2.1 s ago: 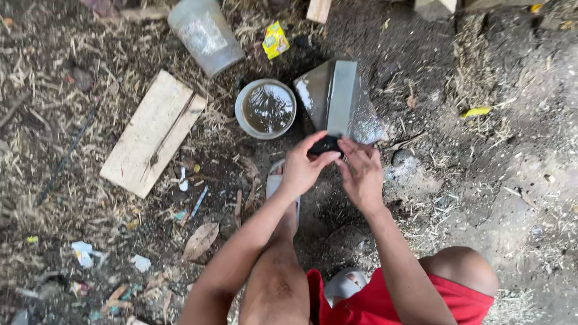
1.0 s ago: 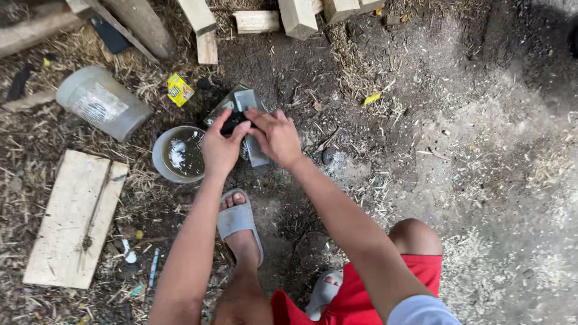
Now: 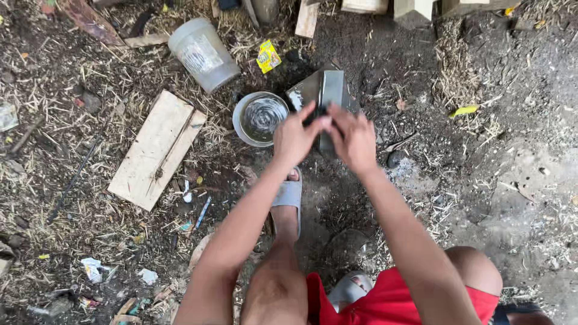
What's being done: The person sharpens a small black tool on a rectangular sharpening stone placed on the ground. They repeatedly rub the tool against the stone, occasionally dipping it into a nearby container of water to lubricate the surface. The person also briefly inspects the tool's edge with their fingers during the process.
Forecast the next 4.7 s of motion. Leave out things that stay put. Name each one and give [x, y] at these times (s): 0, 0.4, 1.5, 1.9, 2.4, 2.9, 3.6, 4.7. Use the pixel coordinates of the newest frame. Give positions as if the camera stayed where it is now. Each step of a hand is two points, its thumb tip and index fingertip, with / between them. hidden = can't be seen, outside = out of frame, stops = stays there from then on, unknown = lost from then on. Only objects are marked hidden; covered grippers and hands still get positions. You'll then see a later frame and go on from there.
small black blade tool: [318, 114] [318, 108] [321, 137] [326, 146] [326, 105] [311, 79] [324, 159] [334, 102]
left hand: [329, 122]/[312, 105] [331, 120]/[313, 102] [331, 145]/[315, 125] [336, 155]/[321, 134] [324, 117]/[317, 100] [315, 87]/[303, 68] [327, 160]/[317, 141] [323, 112]/[328, 95]
right hand: [328, 128]/[329, 107] [332, 123]/[332, 103] [329, 154]/[332, 136] [337, 153]/[336, 134] [333, 118]/[335, 102] [322, 95]/[323, 78] [332, 161]/[330, 143] [330, 110]/[332, 92]

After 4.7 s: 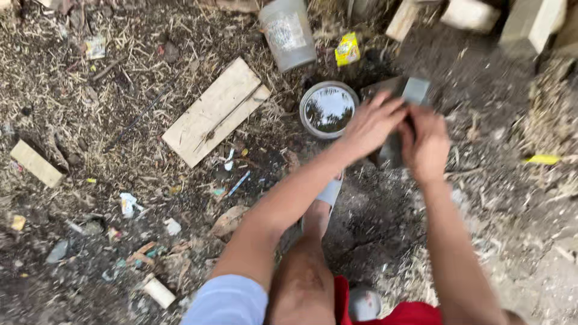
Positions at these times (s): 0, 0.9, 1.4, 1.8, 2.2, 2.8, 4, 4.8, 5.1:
small black blade tool: [408, 117] [402, 116] [408, 113] [413, 111] [419, 109] [378, 183] [402, 129] [418, 98] [409, 112]
left hand: [391, 124]/[403, 108] [389, 125]/[400, 107] [386, 147]/[396, 131] [391, 131]/[401, 114] [397, 121]/[412, 104] [370, 175]/[383, 158] [386, 135]/[398, 120] [392, 116]/[406, 100] [372, 156]/[388, 143]
right hand: [403, 125]/[412, 107] [398, 123]/[408, 107] [397, 143]/[406, 129] [394, 132]/[405, 117] [407, 121]/[421, 102] [378, 183]/[389, 166] [394, 135]/[406, 121] [405, 113]/[419, 98] [383, 156]/[393, 139]

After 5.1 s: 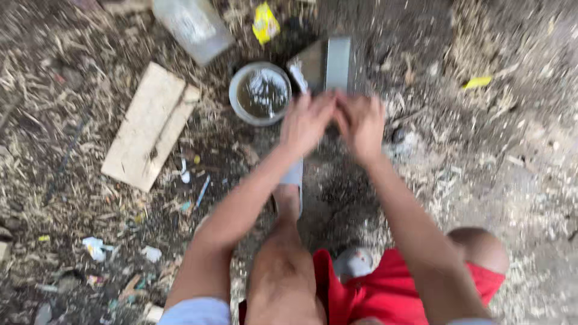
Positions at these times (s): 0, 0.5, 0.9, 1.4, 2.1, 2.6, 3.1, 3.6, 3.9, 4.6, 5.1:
small black blade tool: [346, 56] [340, 81] [341, 70] [343, 55] [331, 140] [334, 114] [338, 87] [341, 59] [335, 123] [339, 60] [332, 71]
left hand: [324, 114]/[335, 96] [328, 91]/[334, 68] [325, 116]/[331, 98] [332, 70]/[339, 43] [324, 134]/[329, 116] [324, 142]/[328, 123] [323, 126]/[330, 108] [330, 73]/[336, 53] [327, 127]/[331, 105] [327, 74]/[331, 55] [280, 90]/[276, 74]
right hand: [333, 111]/[338, 91] [336, 87]/[341, 69] [335, 111]/[338, 94] [341, 62]/[348, 41] [329, 130]/[333, 109] [326, 137]/[331, 118] [328, 122]/[333, 103] [339, 66]/[344, 47] [330, 124]/[336, 102] [331, 67]/[337, 46] [322, 83]/[332, 60]

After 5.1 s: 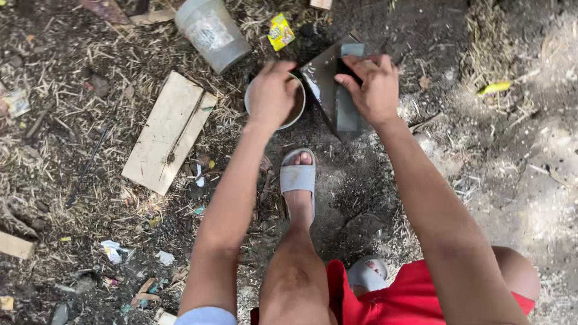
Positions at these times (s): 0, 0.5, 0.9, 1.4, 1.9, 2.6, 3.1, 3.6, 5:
small black blade tool: [348, 69] [361, 68] [350, 114] [353, 96] [355, 84] [352, 119] [349, 125] [350, 119] [353, 106]
left hand: [294, 87]/[291, 70] [345, 101]/[348, 78] [337, 126]/[346, 107] [333, 106]/[348, 86] [344, 93]/[349, 74] [333, 127]/[346, 105] [331, 127]/[342, 105] [332, 118]/[345, 96] [340, 119]/[347, 102]
right hand: [337, 80]/[348, 58] [355, 88]/[361, 64] [353, 131]/[358, 107] [356, 103]/[357, 77] [352, 94]/[360, 73] [349, 125]/[358, 100] [344, 124]/[353, 100] [349, 113]/[358, 90] [350, 118]/[359, 98]

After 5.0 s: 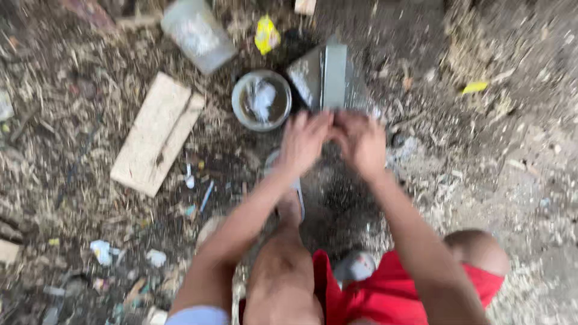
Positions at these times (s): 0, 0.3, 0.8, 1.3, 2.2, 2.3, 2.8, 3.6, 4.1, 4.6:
small black blade tool: [334, 123] [335, 108] [334, 138] [333, 153] [334, 139] [334, 102] [330, 81] [333, 81] [330, 92] [326, 77]
left hand: [323, 135]/[329, 119] [321, 119]/[330, 98] [326, 148]/[328, 131] [324, 159]/[328, 140] [329, 143]/[326, 124] [325, 113]/[328, 96] [321, 95]/[322, 76] [332, 98]/[326, 71] [339, 99]/[321, 77] [335, 86]/[316, 66]
right hand: [332, 134]/[338, 115] [336, 119]/[340, 98] [333, 147]/[338, 126] [328, 149]/[335, 130] [330, 138]/[336, 117] [332, 111]/[339, 92] [330, 89]/[336, 72] [343, 96]/[347, 73] [342, 106]/[345, 86] [338, 91]/[342, 69]

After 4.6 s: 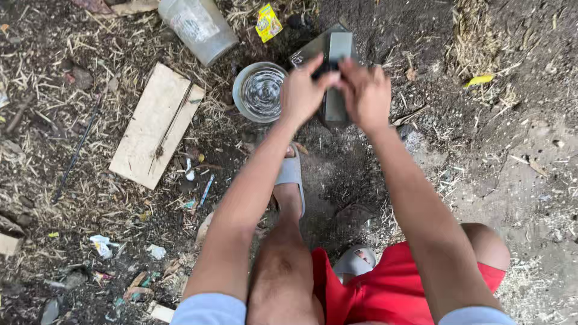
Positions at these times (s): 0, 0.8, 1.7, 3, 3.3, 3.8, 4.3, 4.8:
small black blade tool: [329, 70] [326, 128] [331, 108] [330, 141] [329, 96] [330, 115] [329, 139] [329, 127]
left hand: [337, 79]/[319, 58] [335, 133]/[320, 113] [338, 117]/[322, 96] [335, 147]/[325, 125] [331, 105]/[321, 86] [335, 127]/[323, 105] [336, 134]/[326, 111] [328, 138]/[322, 121]
right hand: [340, 84]/[345, 63] [335, 136]/[339, 117] [339, 123]/[342, 105] [335, 143]/[342, 127] [335, 112]/[344, 91] [334, 129]/[343, 109] [337, 142]/[341, 123] [335, 142]/[339, 122]

